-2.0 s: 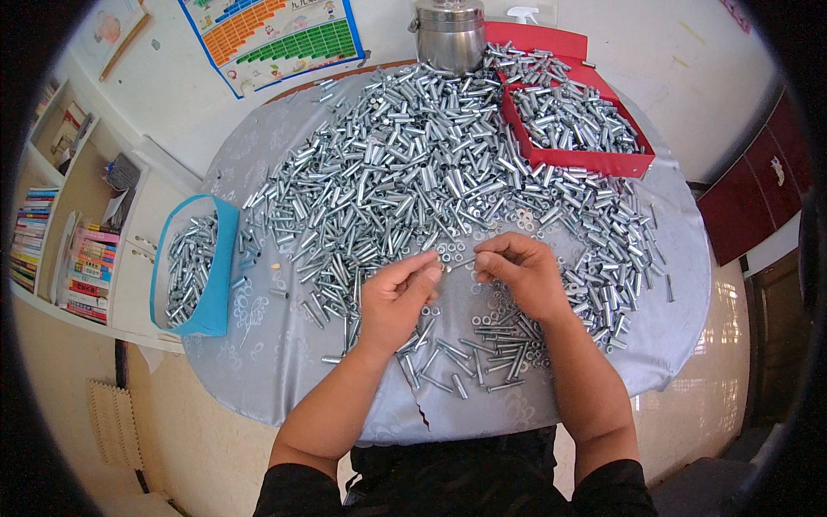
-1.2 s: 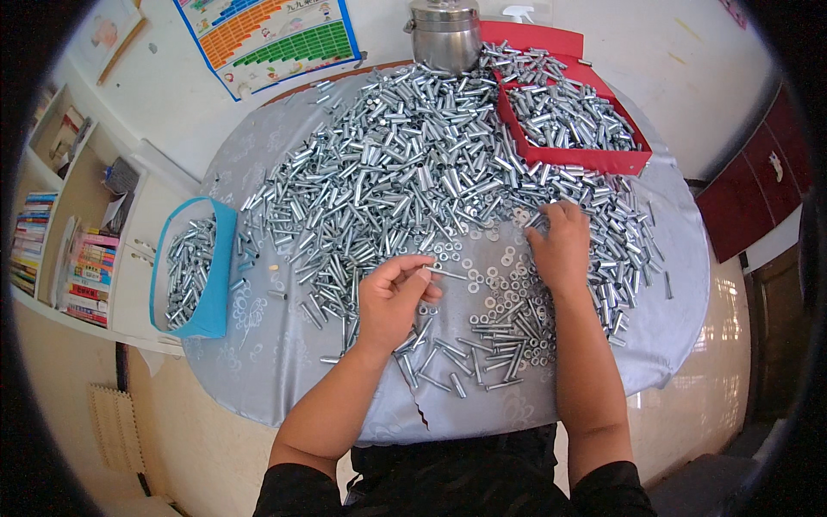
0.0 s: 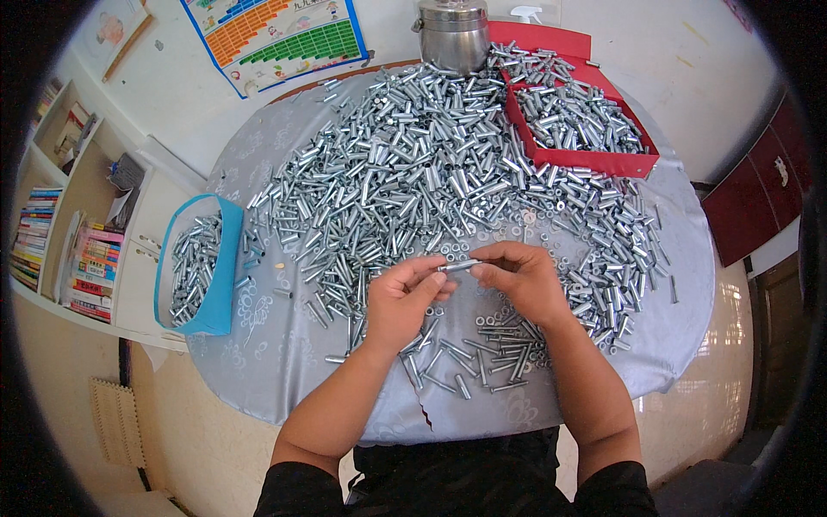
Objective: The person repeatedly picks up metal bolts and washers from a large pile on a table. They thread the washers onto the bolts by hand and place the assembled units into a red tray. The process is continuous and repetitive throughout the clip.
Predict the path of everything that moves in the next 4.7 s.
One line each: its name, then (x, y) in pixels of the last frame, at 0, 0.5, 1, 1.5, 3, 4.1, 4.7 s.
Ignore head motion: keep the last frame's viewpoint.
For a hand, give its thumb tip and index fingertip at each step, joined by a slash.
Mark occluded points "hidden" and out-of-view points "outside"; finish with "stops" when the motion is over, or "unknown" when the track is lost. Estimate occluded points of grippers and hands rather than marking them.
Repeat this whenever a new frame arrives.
silver bolt: (450, 268) (449, 269) (435, 254) (435, 254) (448, 261) (449, 261) (457, 266)
silver metal sleeve: (463, 265) (449, 269) (433, 254) (433, 254) (447, 261) (447, 261) (456, 266)
left hand: (439, 277)/(443, 260) (435, 274)/(439, 260) (416, 263)/(420, 252) (417, 264)/(420, 253) (432, 271)/(434, 258) (432, 272)/(437, 259) (440, 276)/(445, 262)
right hand: (478, 271)/(474, 261) (476, 274)/(476, 271) (490, 266)/(491, 258) (477, 273)/(478, 262) (472, 263)/(472, 256) (490, 264)/(490, 257) (478, 266)/(478, 257)

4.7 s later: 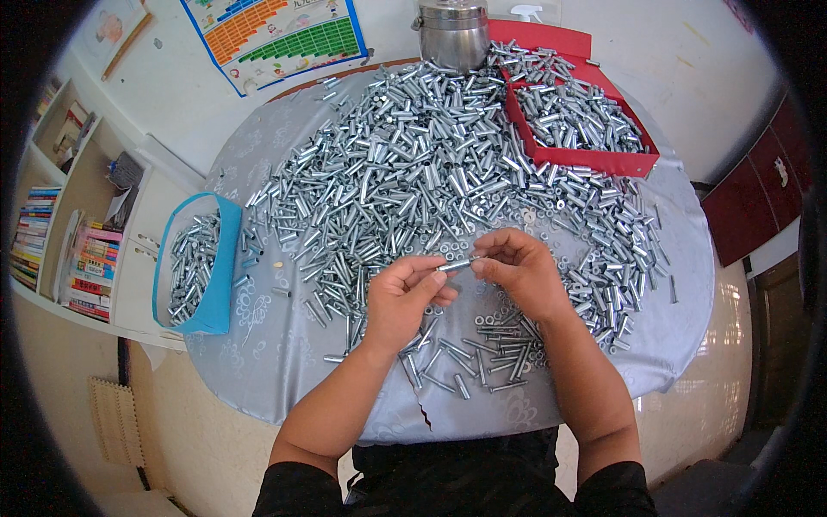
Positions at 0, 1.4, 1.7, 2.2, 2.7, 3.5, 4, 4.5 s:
right hand: (478, 265)/(477, 256) (483, 265)/(483, 269) (483, 267)/(484, 263) (479, 269)/(481, 264) (480, 270)/(480, 265) (481, 271)/(478, 261) (482, 269)/(480, 265) (575, 201)/(546, 188)

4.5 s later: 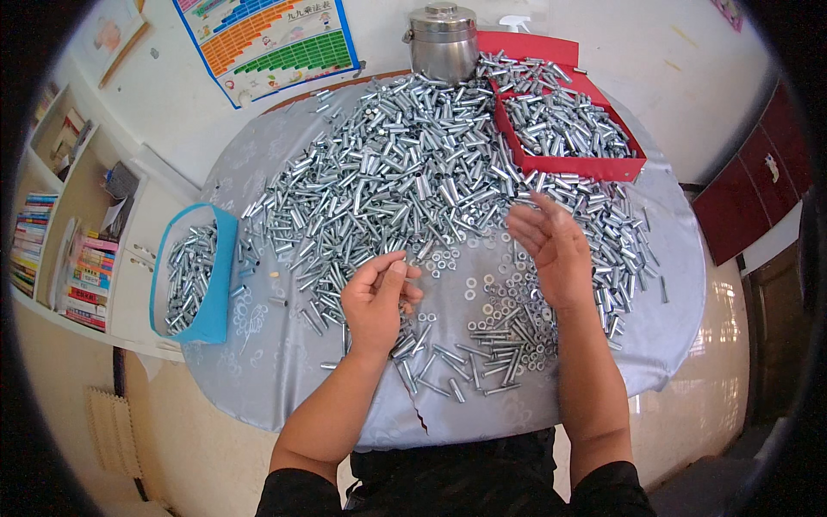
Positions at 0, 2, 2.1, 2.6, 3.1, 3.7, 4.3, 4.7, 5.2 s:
silver bolt: hidden hidden hidden hidden hidden (471, 294) (434, 262) (427, 266) (433, 268)
handful of metal sleeves: hidden hidden hidden hidden hidden (602, 310) (602, 310) (602, 310) (566, 291)
left hand: (398, 265)/(404, 256) (384, 253)/(370, 231) (392, 259)/(373, 231) (426, 284)/(421, 258) (419, 277)/(424, 262) (459, 297)/(471, 288) (432, 277)/(437, 249) (430, 277)/(437, 268) (434, 277)/(439, 267)
right hand: (562, 207)/(533, 196) (515, 233)/(512, 236) (515, 235)/(511, 238) (511, 235)/(508, 237) (514, 237)/(512, 238) (528, 226)/(524, 228) (508, 239)/(508, 237) (579, 265)/(587, 242) (572, 261)/(583, 244)

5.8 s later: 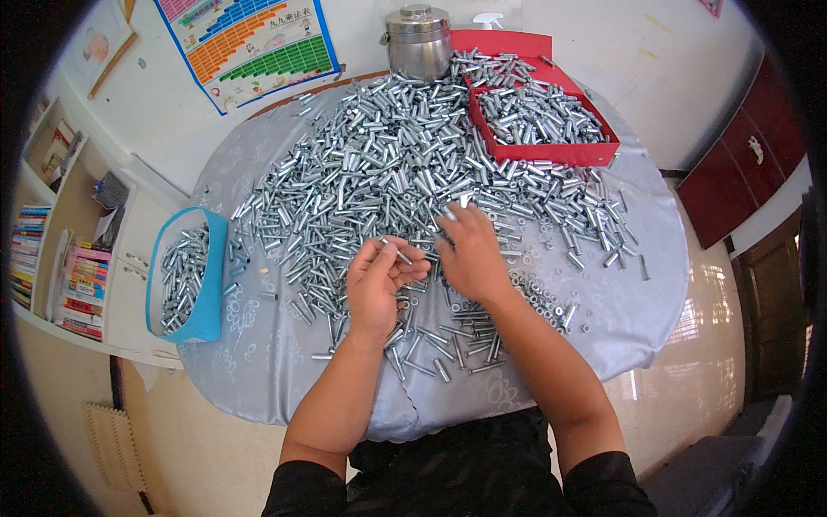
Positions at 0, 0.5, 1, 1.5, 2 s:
silver bolt: (397, 252) (382, 242) (401, 249) (410, 247) (408, 248)
silver metal sleeve: hidden hidden (477, 252) (457, 245) (468, 240)
handful of metal sleeves: (463, 233) (462, 253) (450, 254) stops
left hand: (390, 249)/(401, 243) (374, 244)/(381, 233) (392, 248)/(391, 232) (393, 250)/(396, 236) (392, 254)/(394, 239)
right hand: (443, 243)/(444, 219) (454, 307)/(436, 273) (494, 264)/(490, 245) (462, 267)/(448, 230) (475, 245)/(470, 232)

